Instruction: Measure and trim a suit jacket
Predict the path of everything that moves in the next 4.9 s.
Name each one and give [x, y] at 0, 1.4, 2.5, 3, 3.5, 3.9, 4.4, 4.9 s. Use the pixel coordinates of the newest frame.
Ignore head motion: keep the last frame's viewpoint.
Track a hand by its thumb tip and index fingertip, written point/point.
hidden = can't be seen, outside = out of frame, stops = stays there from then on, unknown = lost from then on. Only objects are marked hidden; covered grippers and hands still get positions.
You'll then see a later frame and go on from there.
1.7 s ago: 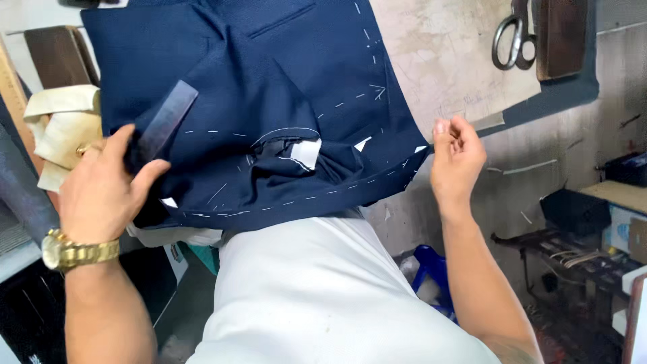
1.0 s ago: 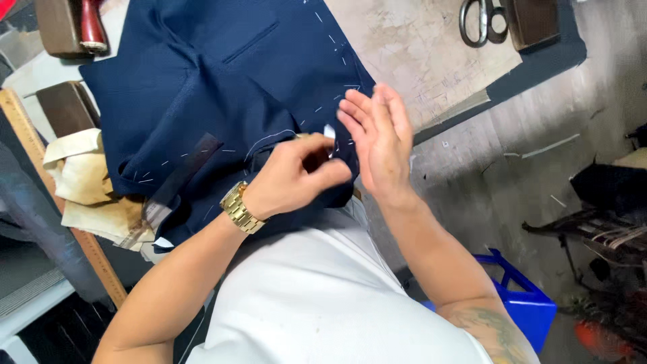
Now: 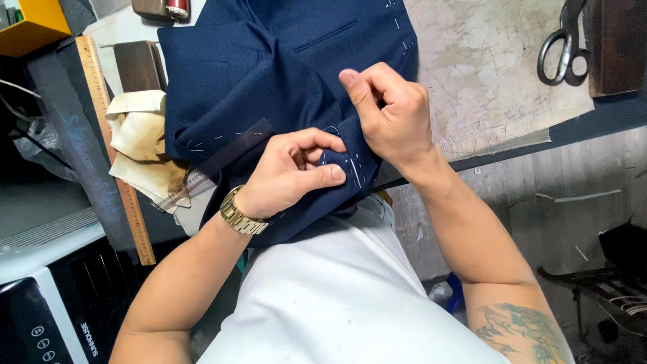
navy suit jacket: [288, 106] [296, 80] [302, 96] [297, 97] [294, 102] [293, 101] [300, 107] [301, 97]
clear plastic ruler: [214, 165] [214, 165] [214, 165] [214, 165] [214, 165] [214, 165] [232, 174] [260, 157]
left hand: [343, 176]/[344, 152] [353, 97]/[355, 76] [358, 137]/[357, 128] [355, 125]/[347, 104] [348, 128]/[351, 129] [352, 138]/[344, 157] [233, 181]/[222, 174] [253, 169]/[259, 143]
right hand: [349, 77]/[360, 101] [408, 74]/[364, 55] [385, 129]/[374, 138] [367, 150]/[401, 124] [362, 155]/[381, 134] [368, 154]/[390, 125] [399, 115]/[425, 91] [378, 149]/[413, 120]

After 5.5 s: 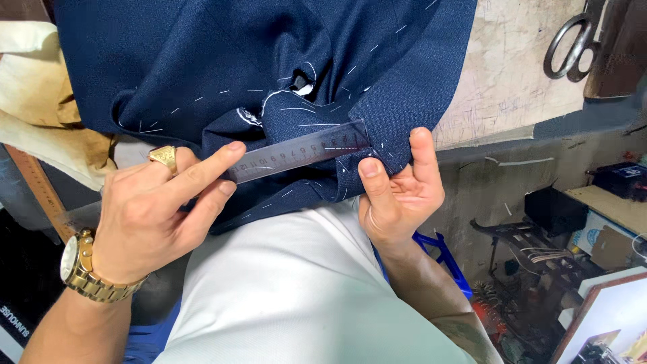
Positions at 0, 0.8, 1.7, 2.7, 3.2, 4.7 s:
navy suit jacket: [278, 81] [274, 82] [277, 83] [268, 90] [254, 101] [270, 109]
clear plastic ruler: [241, 165] [226, 174] [221, 177] [66, 138] [32, 138] [32, 138]
left hand: [226, 179]/[236, 147] [230, 182]/[241, 144] [229, 184]/[244, 145] [86, 150]/[51, 116] [211, 215]/[211, 220] [293, 206]/[289, 212]
right hand: [367, 165]/[418, 133] [374, 161]/[381, 168] [373, 168]/[398, 160] [394, 153]/[429, 127] [247, 259]/[240, 189] [328, 218]/[313, 202]

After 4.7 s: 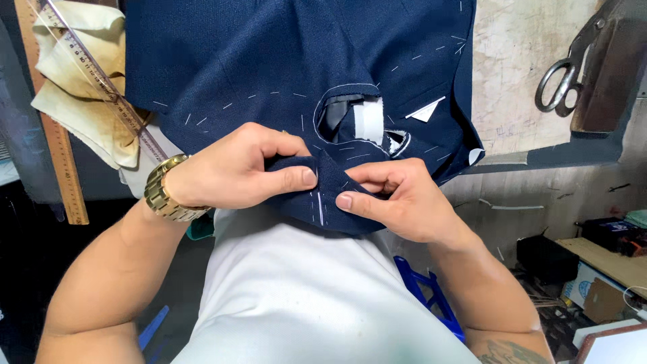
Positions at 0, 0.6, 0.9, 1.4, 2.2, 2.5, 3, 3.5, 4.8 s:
navy suit jacket: [308, 91] [310, 84] [316, 81] [311, 83] [304, 90] [303, 93] [300, 96] [303, 92] [295, 89]
left hand: [320, 175]/[314, 183] [288, 187]/[281, 189] [289, 191]/[299, 168] [274, 187]/[293, 194] [289, 225]/[300, 226] [283, 223]/[300, 223] [284, 223]/[293, 223] [278, 175]/[282, 167] [301, 173]/[300, 176]
right hand: [345, 200]/[332, 185] [346, 191]/[329, 173] [318, 192]/[299, 182] [347, 175]/[342, 186] [347, 197]/[346, 203] [350, 196]/[345, 189] [353, 204]/[345, 208] [315, 199]/[319, 192] [312, 192]/[333, 206]

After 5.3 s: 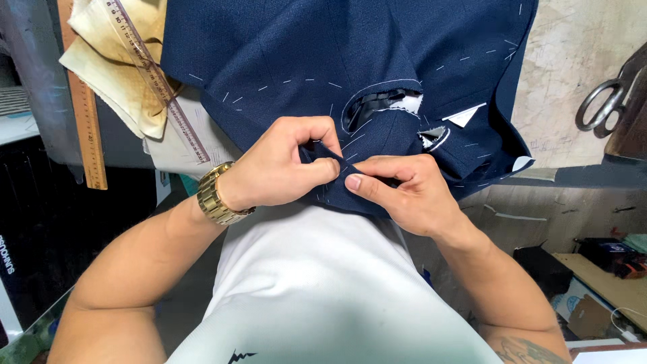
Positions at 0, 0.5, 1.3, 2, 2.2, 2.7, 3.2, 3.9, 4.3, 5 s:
navy suit jacket: [349, 81] [349, 82] [348, 81] [348, 86] [350, 87] [351, 88] [348, 88] [359, 82] [368, 82] [359, 87]
left hand: [335, 160]/[341, 160] [332, 158]/[335, 164] [336, 136]/[341, 138] [348, 170]/[341, 164] [345, 171]/[338, 172] [345, 175]/[340, 179] [345, 178]/[338, 178] [334, 160]/[334, 167] [316, 159]/[321, 163] [318, 172]/[319, 181]
right hand: [353, 180]/[343, 178] [357, 181]/[347, 168] [353, 171]/[361, 147] [356, 176]/[369, 164] [354, 181]/[369, 173] [353, 185]/[357, 170] [353, 186]/[358, 164] [341, 175]/[344, 150] [335, 174]/[329, 158] [332, 177]/[326, 153]

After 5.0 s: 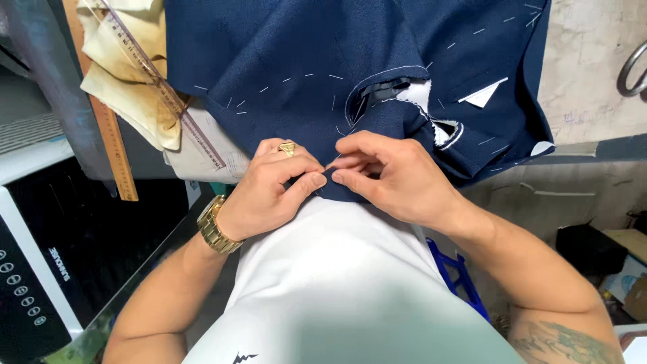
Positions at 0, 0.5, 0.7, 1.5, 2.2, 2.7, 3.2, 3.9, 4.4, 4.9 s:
navy suit jacket: [359, 81] [344, 81] [340, 79] [336, 78] [344, 77] [348, 82] [350, 82] [349, 82] [348, 82] [350, 76]
clear plastic ruler: [160, 83] [160, 83] [160, 83] [160, 83] [172, 100] [239, 191] [240, 190] [246, 191] [249, 187] [156, 79]
left hand: [324, 173]/[326, 181] [326, 177]/[318, 187] [322, 176]/[317, 186] [328, 178]/[320, 183] [173, 127]/[179, 120] [237, 192]/[241, 176] [237, 191]/[242, 175] [240, 195]/[245, 179] [242, 193]/[246, 177] [166, 128]/[139, 103]
right hand: [339, 176]/[331, 152] [343, 184]/[340, 159] [346, 183]/[347, 156] [341, 187]/[342, 152] [358, 176]/[365, 156] [359, 179]/[359, 160] [362, 179]/[371, 159] [362, 178]/[370, 159] [360, 176]/[365, 157] [357, 174]/[365, 154]

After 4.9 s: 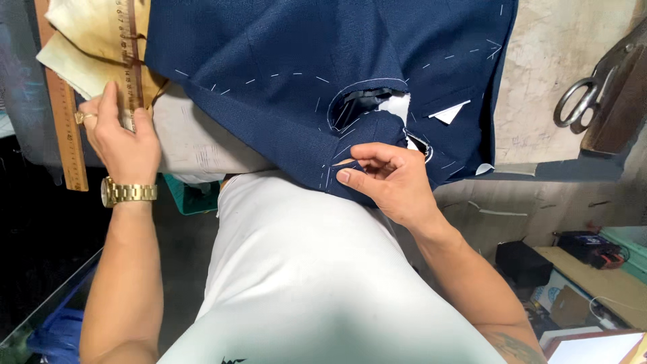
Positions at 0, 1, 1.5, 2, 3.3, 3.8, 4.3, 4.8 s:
navy suit jacket: [342, 81] [354, 82] [354, 81] [359, 85] [319, 104] [413, 105] [418, 94] [424, 90]
clear plastic ruler: [131, 61] [141, 92] stops
left hand: [139, 113]/[110, 83] [343, 176]/[344, 169] [330, 173]/[334, 169] [329, 178]/[330, 195] [326, 198]/[324, 208] [379, 223]/[358, 241] [418, 165]/[419, 159] [436, 162]/[430, 153]
right hand: [341, 175]/[350, 156] [343, 179]/[349, 164] [341, 183]/[338, 179] [378, 181]/[356, 194] [358, 201]/[235, 40] [407, 202]/[419, 189] [450, 147]/[437, 134] [449, 131]/[451, 111]

